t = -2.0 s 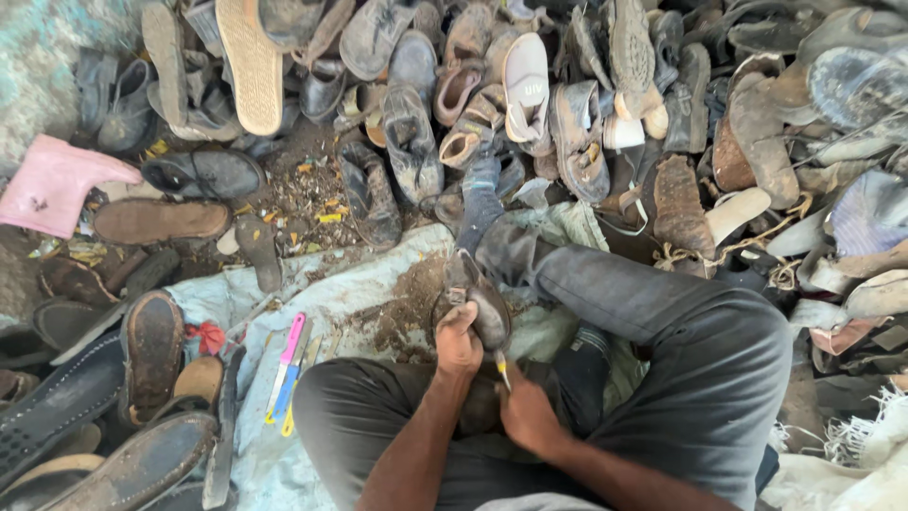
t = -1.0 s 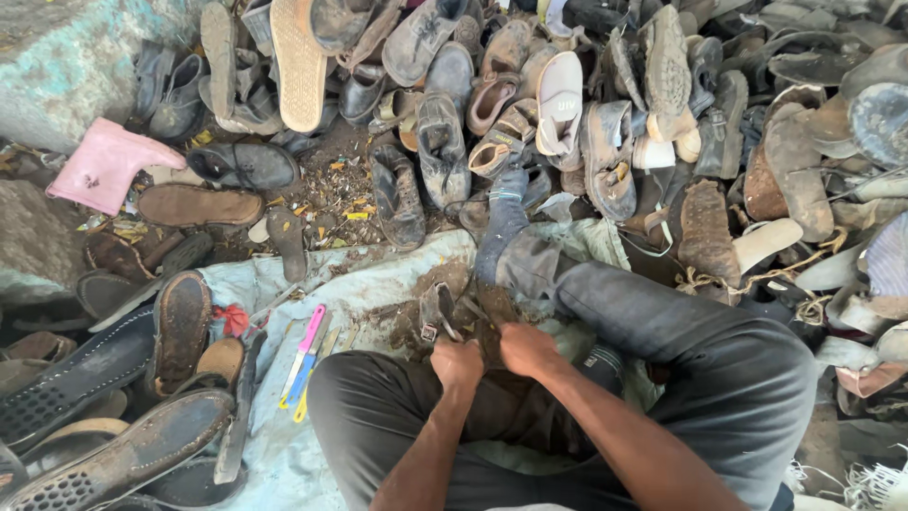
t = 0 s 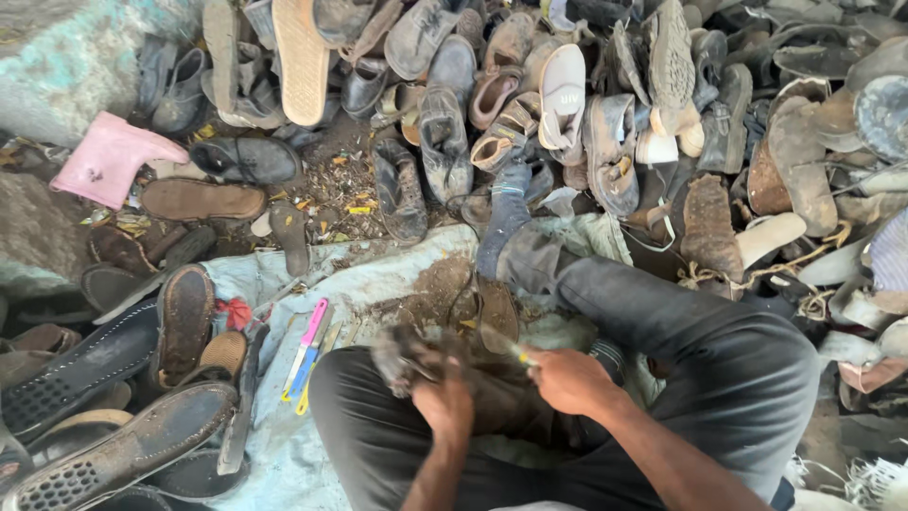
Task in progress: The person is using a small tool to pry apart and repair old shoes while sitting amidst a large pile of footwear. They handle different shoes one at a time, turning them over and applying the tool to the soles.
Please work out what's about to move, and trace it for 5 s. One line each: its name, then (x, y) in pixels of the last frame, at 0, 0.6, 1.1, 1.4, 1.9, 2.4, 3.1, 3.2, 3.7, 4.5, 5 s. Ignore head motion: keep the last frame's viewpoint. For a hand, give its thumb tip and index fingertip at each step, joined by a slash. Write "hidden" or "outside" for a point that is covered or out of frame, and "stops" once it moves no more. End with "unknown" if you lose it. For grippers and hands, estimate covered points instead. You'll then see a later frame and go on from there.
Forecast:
yellow-handled knife: (516, 352) (521, 355) (495, 332) (528, 334) (526, 314) (498, 327) (502, 306) (514, 297) (500, 325) (450, 307) (454, 314)
brown buckled shoe: (411, 361) (455, 309) outside hidden hidden hidden hidden hidden hidden hidden hidden
brown detached sole: (497, 315) (497, 315) (497, 315) (503, 317) (414, 341) hidden hidden hidden hidden hidden hidden
dusty grey-black shoe: (445, 145) (445, 145) (445, 145) (445, 145) (445, 145) (445, 145) (397, 241) (423, 287) (451, 287) (442, 294) (446, 293)
left hand: (451, 359)/(445, 361) (459, 320)/(449, 328) (822, 182)/(738, 127) (502, 275)/(480, 280) (385, 372)/(385, 346) (379, 232)/(380, 218) (381, 283)/(371, 274) (408, 311)/(396, 298) (458, 314)/(451, 311) (443, 326)/(441, 326) (445, 321)/(436, 324)
right hand: (538, 370)/(531, 351) (530, 371)/(522, 352) (515, 359)/(507, 333) (529, 348)/(528, 336) (535, 339)/(536, 312) (506, 348)/(508, 326) (511, 334)/(515, 315) (518, 321)/(521, 300) (515, 357)/(516, 332) (477, 340)/(470, 313) (484, 356)/(478, 318)

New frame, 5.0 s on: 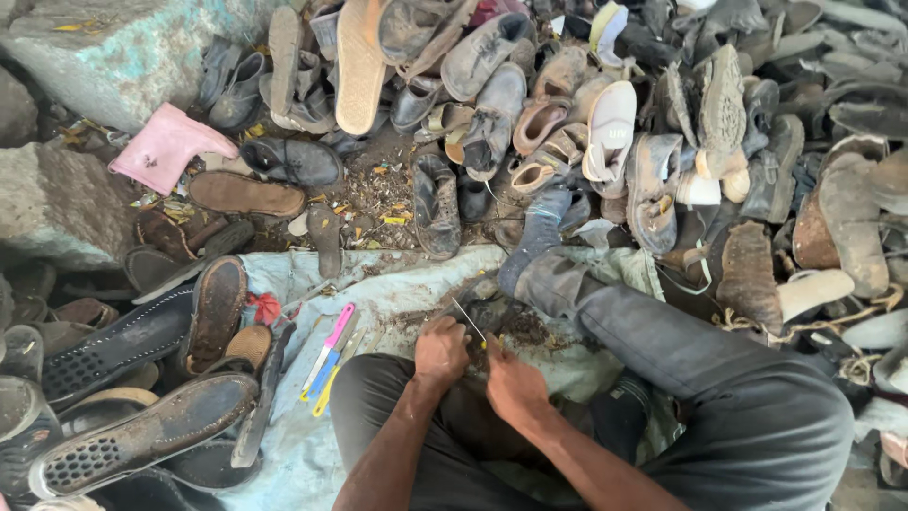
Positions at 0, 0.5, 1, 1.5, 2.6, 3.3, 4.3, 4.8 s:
yellow-handled knife: (478, 334) (484, 344) (489, 356) (481, 371) (540, 389) (538, 400) (526, 395) (547, 365)
dusty grey-black shoe: (474, 312) (469, 307) (470, 311) (473, 311) (509, 316) (519, 333) (526, 337) (469, 336)
left hand: (468, 340)/(459, 342) (466, 334)/(459, 336) (461, 329)/(455, 328) (463, 329)/(457, 326) (515, 338)/(511, 333) (519, 337)/(525, 333) (512, 371)/(525, 355) (520, 343)/(523, 333)
right hand: (505, 380)/(502, 341) (503, 385)/(499, 343) (499, 381)/(493, 345) (477, 373)/(477, 376) (539, 394)/(539, 391) (539, 414)/(540, 403) (519, 403)/(521, 390) (550, 378)/(550, 370)

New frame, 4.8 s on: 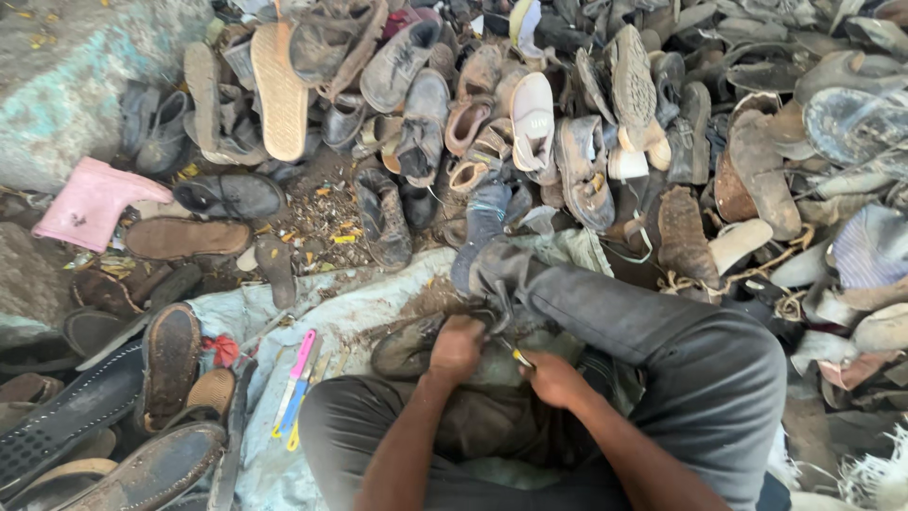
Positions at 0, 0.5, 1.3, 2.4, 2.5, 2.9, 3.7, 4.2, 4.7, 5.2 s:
yellow-handled knife: (516, 355) (499, 348) (479, 374) (458, 386) (460, 384) (492, 376) (489, 360) (473, 403) (476, 397) (509, 353)
dusty grey-black shoe: (433, 341) (424, 335) (436, 316) (434, 316) (434, 319) (444, 308) (455, 305) (450, 308) (451, 297) (454, 290)
left hand: (485, 338)/(486, 328) (468, 311)/(461, 307) (455, 309)/(449, 311) (463, 313)/(453, 309) (446, 333)/(445, 319) (466, 318)/(459, 313) (471, 306)/(459, 300) (464, 299)/(452, 295) (474, 350)/(430, 300) (491, 318)/(432, 299)
right hand: (521, 367)/(520, 359) (502, 357)/(502, 348) (474, 377)/(472, 362) (468, 405)/(470, 399) (471, 405)/(473, 400) (493, 387)/(494, 374) (492, 376)/(493, 373) (475, 416)/(475, 406) (477, 414)/(475, 396) (514, 365)/(514, 363)

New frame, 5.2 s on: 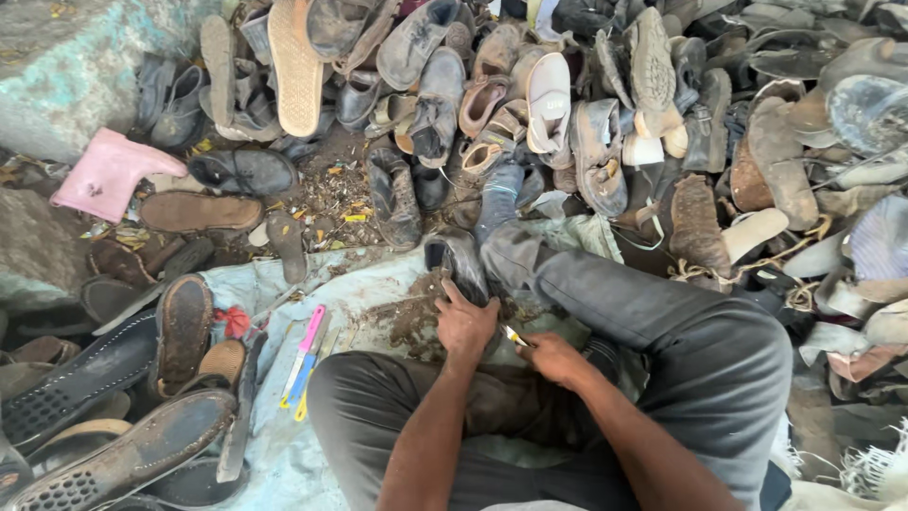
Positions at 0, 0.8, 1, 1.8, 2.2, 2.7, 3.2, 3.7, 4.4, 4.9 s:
yellow-handled knife: (514, 336) (519, 376) (513, 370) (508, 363) (498, 361) (495, 351) (485, 293) (494, 306) (492, 329) (496, 342)
dusty grey-black shoe: (461, 273) (462, 295) (461, 295) (467, 300) (465, 299) (445, 316) (444, 317) (443, 319) (434, 322) (425, 323)
left hand: (498, 301)/(439, 281) (473, 303)/(460, 295) (470, 305)/(468, 300) (454, 295)/(459, 295) (446, 291)/(453, 291) (427, 314)/(402, 306) (458, 286)/(447, 281) (456, 291)/(452, 292) (443, 294)/(441, 296) (446, 306)/(446, 302)
right hand: (519, 348)/(519, 347) (520, 393)/(520, 377) (515, 391)/(512, 369) (506, 380)/(513, 367) (496, 375)/(502, 371) (491, 374)/(499, 351) (492, 304)/(489, 283) (498, 317)/(496, 293) (507, 345)/(505, 335) (497, 346)/(504, 351)

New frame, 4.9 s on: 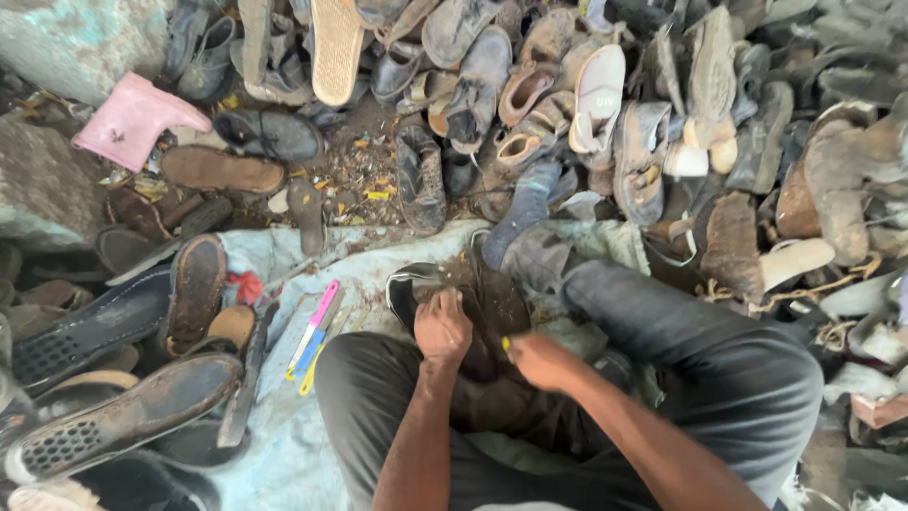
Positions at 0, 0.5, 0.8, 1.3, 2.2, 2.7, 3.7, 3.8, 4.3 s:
yellow-handled knife: (505, 342) (555, 340) (537, 354) (518, 341) (524, 328) (526, 321) (518, 344) (519, 346) (526, 326)
dusty grey-black shoe: (437, 315) (408, 271) hidden hidden hidden hidden hidden hidden hidden
worn black lace-up shoe: (420, 176) (420, 176) (420, 176) (420, 176) (420, 176) (420, 176) (419, 170) (421, 168) (438, 298)
left hand: (460, 300)/(461, 297) (440, 240)/(423, 219) (654, 173)/(654, 122) (481, 290)/(470, 286) (708, 238)/(733, 182) (488, 308)/(477, 323) (442, 169)/(415, 151) (449, 168)/(417, 154) (422, 271)/(407, 286)
right hand: (506, 347)/(512, 352) (556, 365)/(561, 342) (543, 370)/(545, 359) (532, 363)/(529, 348) (532, 363)/(530, 353) (536, 348)/(539, 326) (522, 365)/(523, 346) (525, 364)/(525, 350) (533, 357)/(537, 337)

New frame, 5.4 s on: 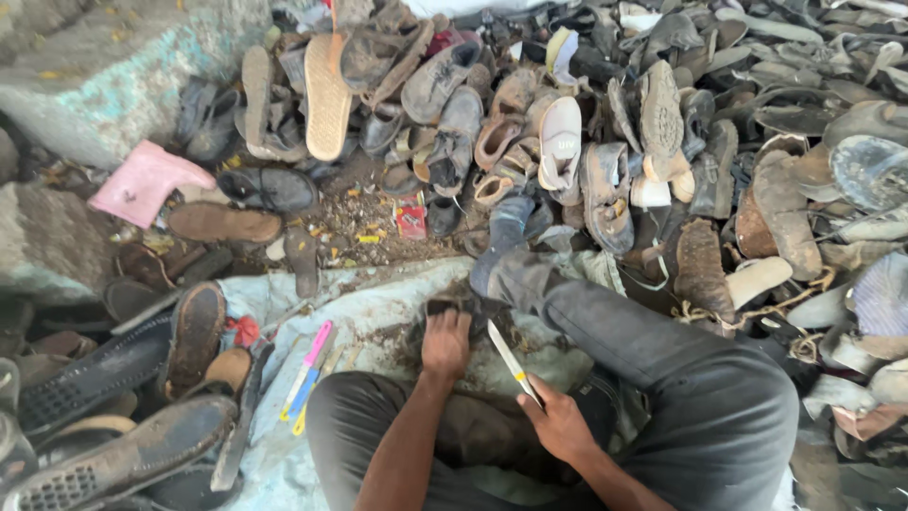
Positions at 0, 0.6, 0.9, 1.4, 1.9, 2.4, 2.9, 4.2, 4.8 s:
yellow-handled knife: (514, 365) (515, 360) (506, 356) (465, 327) (492, 357) (459, 325) (466, 342) (456, 401) (493, 382)
left hand: (467, 327)/(470, 315) (456, 341)/(457, 323) (463, 342)/(456, 333) (462, 342)/(459, 338) (457, 340)/(454, 337) (456, 341)/(454, 332) (460, 344)/(458, 341) (449, 338)/(449, 331) (435, 360)/(453, 346)
right hand: (522, 395)/(528, 371) (523, 389)/(525, 365) (519, 383)/(521, 357) (493, 360)/(488, 330) (509, 390)/(507, 359) (485, 356)/(480, 328) (495, 381)/(487, 346) (458, 412)/(456, 410) (501, 407)/(494, 400)

